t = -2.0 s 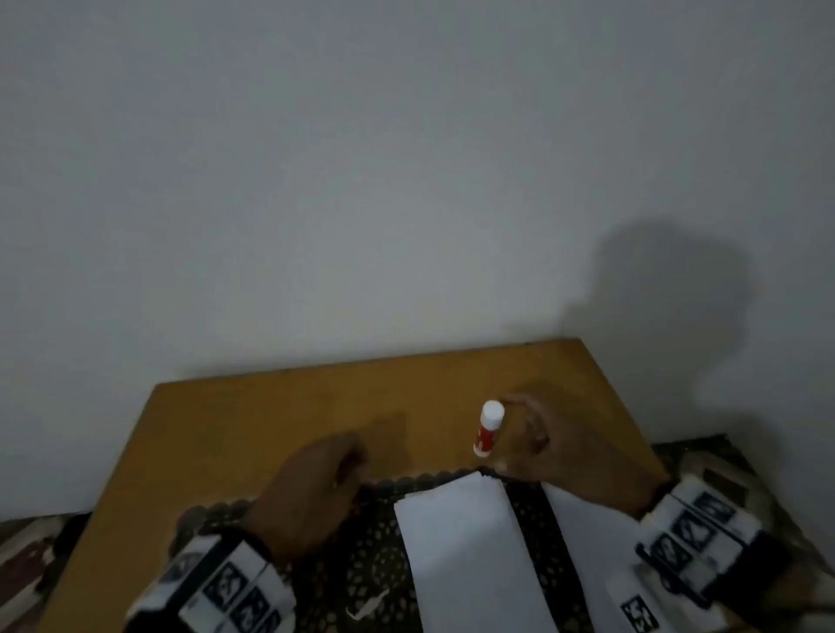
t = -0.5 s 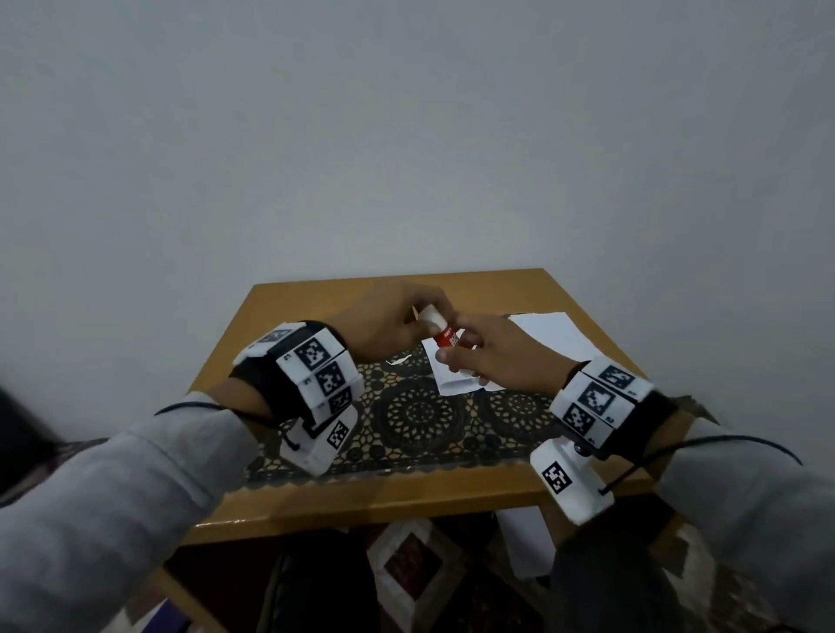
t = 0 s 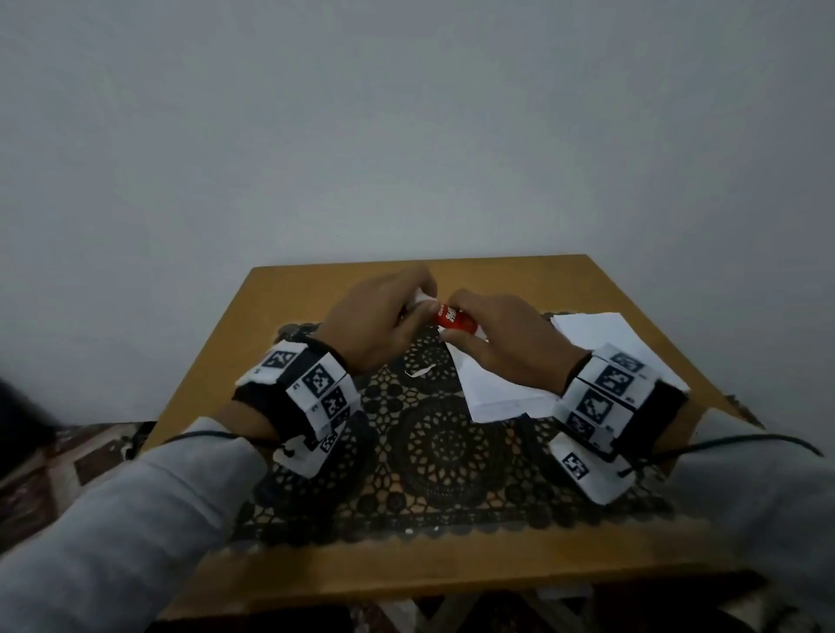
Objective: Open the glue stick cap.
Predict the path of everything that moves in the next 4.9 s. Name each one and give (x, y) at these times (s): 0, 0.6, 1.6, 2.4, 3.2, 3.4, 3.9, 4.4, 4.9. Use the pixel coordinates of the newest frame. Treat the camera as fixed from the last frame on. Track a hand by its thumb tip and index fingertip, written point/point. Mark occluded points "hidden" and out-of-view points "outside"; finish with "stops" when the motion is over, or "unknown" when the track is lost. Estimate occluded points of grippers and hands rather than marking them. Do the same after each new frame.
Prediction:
small white glue cap: (423, 301) (416, 296) (424, 300) (424, 303) (428, 304) (422, 308) (433, 302) (441, 309) (436, 310)
left hand: (439, 303)/(433, 296) (433, 293)/(417, 312) (435, 314)/(432, 295) (442, 301)/(444, 305) (448, 303)/(422, 318) (441, 316)/(434, 307) (447, 299)/(446, 311) (452, 313)/(439, 322) (449, 308)/(437, 334)
right hand: (441, 332)/(447, 318) (442, 317)/(449, 307) (448, 319)/(458, 312) (446, 330)/(459, 312) (446, 334)/(465, 307) (441, 330)/(453, 306) (448, 328)/(462, 310) (446, 321)/(456, 322) (436, 326)/(446, 316)

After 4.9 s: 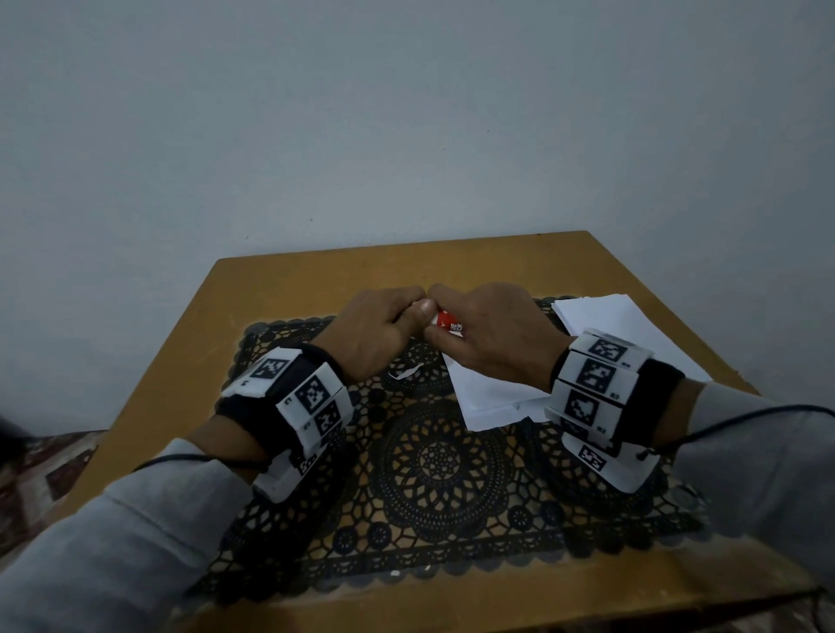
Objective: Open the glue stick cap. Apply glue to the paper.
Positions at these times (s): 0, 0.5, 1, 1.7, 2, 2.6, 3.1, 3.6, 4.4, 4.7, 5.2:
red and white glue stick: (447, 321) (446, 315) (463, 306) (479, 264) (475, 265) (457, 278) (428, 314) (428, 299) (421, 279) stops
small white glue cap: (418, 306) (412, 308) (350, 290) (282, 270) (273, 297) stops
left hand: (435, 301)/(422, 332) (437, 305)/(436, 309) (450, 297)/(411, 320) (278, 266)/(276, 275) (277, 293)/(263, 285) (416, 285)/(418, 248) (431, 321)/(422, 296) (432, 305)/(417, 288) (418, 277)/(407, 270) stops
right hand: (421, 322)/(433, 308) (426, 324)/(443, 315) (446, 318)/(461, 302) (481, 275)/(489, 288) (472, 274)/(468, 277) (453, 297)/(457, 275) (440, 339)/(448, 312) (439, 326)/(451, 311) (435, 306)/(443, 311) (433, 306)/(450, 307) (447, 291)/(451, 314)

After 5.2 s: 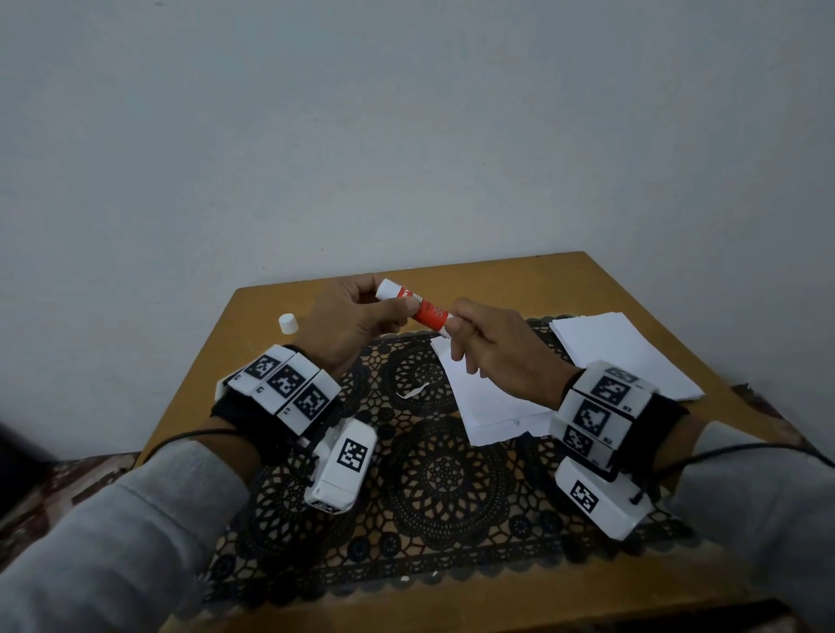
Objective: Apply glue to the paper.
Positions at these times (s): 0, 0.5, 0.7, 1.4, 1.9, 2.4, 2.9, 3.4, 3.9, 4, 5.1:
red and white glue stick: (420, 308) (423, 307) (422, 307) (423, 306) (421, 309) (418, 308) (425, 305) (450, 313) (499, 285) (503, 288) (483, 297)
white paper sheet: (488, 399) (488, 399) (488, 399) (488, 399) (488, 399) (488, 399) (488, 399) (488, 399) (508, 381) (519, 382) (507, 378)
left hand: (416, 306)/(409, 300) (420, 304)/(411, 298) (418, 305)/(411, 299) (420, 304)/(410, 298) (419, 306)/(411, 301) (415, 305)/(408, 299) (421, 319)/(420, 286) (455, 329)/(442, 298) (495, 415)/(491, 380) (511, 427)/(504, 377) (479, 382)/(483, 387)
right hand: (447, 316)/(452, 336) (437, 324)/(451, 330) (444, 316)/(453, 335) (437, 328)/(450, 330) (445, 315)/(447, 335) (442, 316)/(445, 338) (454, 307)/(452, 343) (439, 336)/(443, 322) (491, 303)/(501, 293) (497, 305)/(506, 294) (480, 314)/(492, 303)

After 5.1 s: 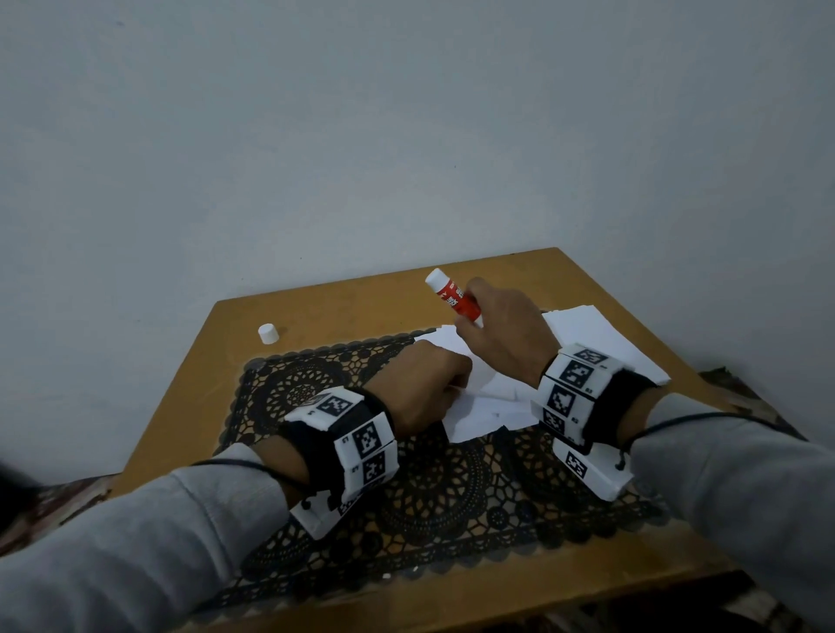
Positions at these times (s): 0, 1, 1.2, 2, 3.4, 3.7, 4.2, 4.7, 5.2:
red and white glue stick: (455, 298) (337, 394) (297, 428) (319, 414) (404, 454) (422, 459) (448, 412) (416, 390) (372, 406)
white paper sheet: (480, 375) (339, 485) (338, 487) (336, 494) (348, 497) (353, 497) (343, 472) (355, 496) (354, 506)
left hand: (454, 381)/(458, 385) (306, 580)/(362, 495) (314, 587)/(358, 490) (320, 568)/(365, 489) (355, 491)/(394, 437) (383, 483)/(392, 425) (358, 429)/(370, 400) (320, 430)/(332, 412) (353, 482)/(362, 435)
right hand: (453, 315)/(465, 303) (333, 394)/(338, 387) (283, 425)/(299, 421) (299, 426)/(311, 410) (381, 462)/(400, 451) (395, 449)/(417, 451) (425, 400)/(446, 405) (401, 380)/(418, 384) (355, 403)/(366, 402)

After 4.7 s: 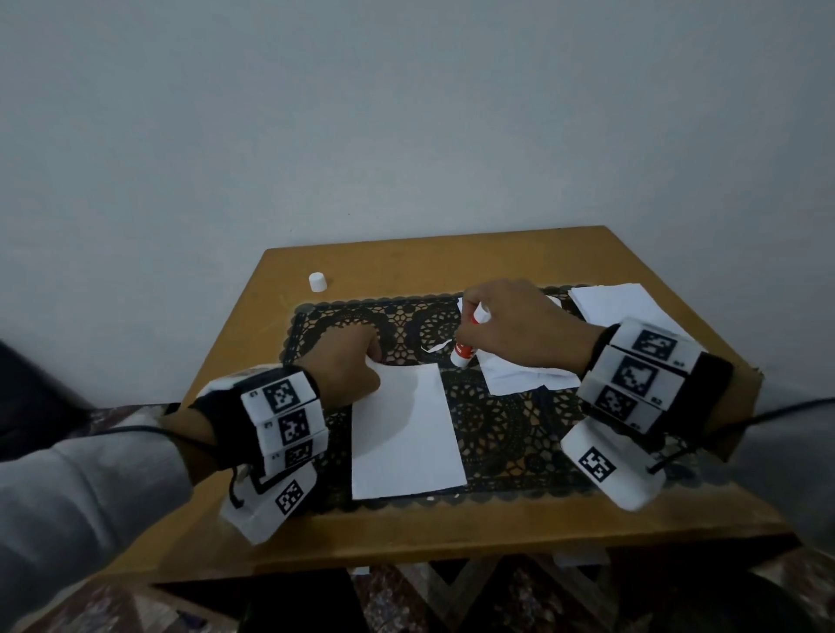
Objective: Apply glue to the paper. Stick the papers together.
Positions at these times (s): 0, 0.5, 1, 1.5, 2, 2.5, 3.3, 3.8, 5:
red and white glue stick: (468, 339) (421, 352) (422, 383) (451, 452) (514, 365) (490, 347) (462, 371) (482, 404) (490, 254)
white paper sheet: (404, 428) (406, 435) (406, 437) (404, 435) (402, 425) (413, 396) (417, 405) (417, 403) (428, 402)
left hand: (371, 370)/(381, 355) (400, 418)/(408, 379) (405, 422)/(411, 385) (416, 417)/(406, 381) (409, 401)/(399, 381) (391, 388)/(391, 358) (414, 392)/(446, 369) (418, 392)/(446, 368) (428, 399)/(443, 380)
right hand: (456, 329)/(470, 334) (408, 346)/(418, 348) (402, 377)/(420, 378) (428, 447)/(446, 448) (494, 344)/(509, 359) (474, 340)/(486, 347) (437, 364)/(459, 364) (466, 392)/(478, 399) (488, 267)/(502, 248)

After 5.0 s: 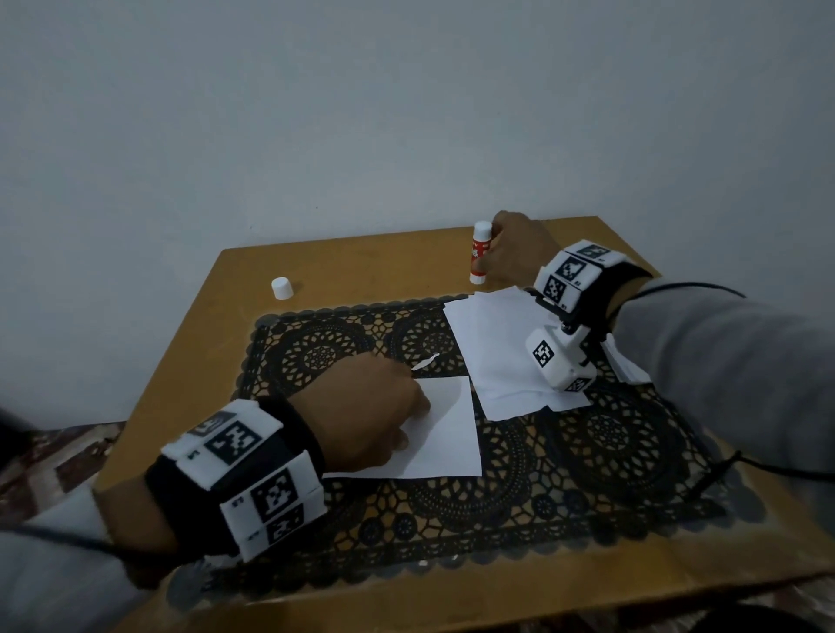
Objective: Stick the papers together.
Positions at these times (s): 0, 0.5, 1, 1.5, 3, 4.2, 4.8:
white paper sheet: (628, 365) (628, 365) (669, 345) (668, 307) (399, 434) (404, 442) (396, 438)
left hand: (415, 430)/(432, 404) (414, 431)/(435, 396) (416, 438)/(430, 397) (391, 364)/(409, 348) (340, 407)/(302, 420) (366, 457)/(386, 384) (365, 460)/(383, 385)
right hand: (477, 267)/(491, 245) (637, 358)/(631, 319) (648, 361)/(669, 376) (656, 289)/(687, 295) (466, 418)/(490, 435) (401, 596)/(384, 461) (404, 543)/(404, 425)

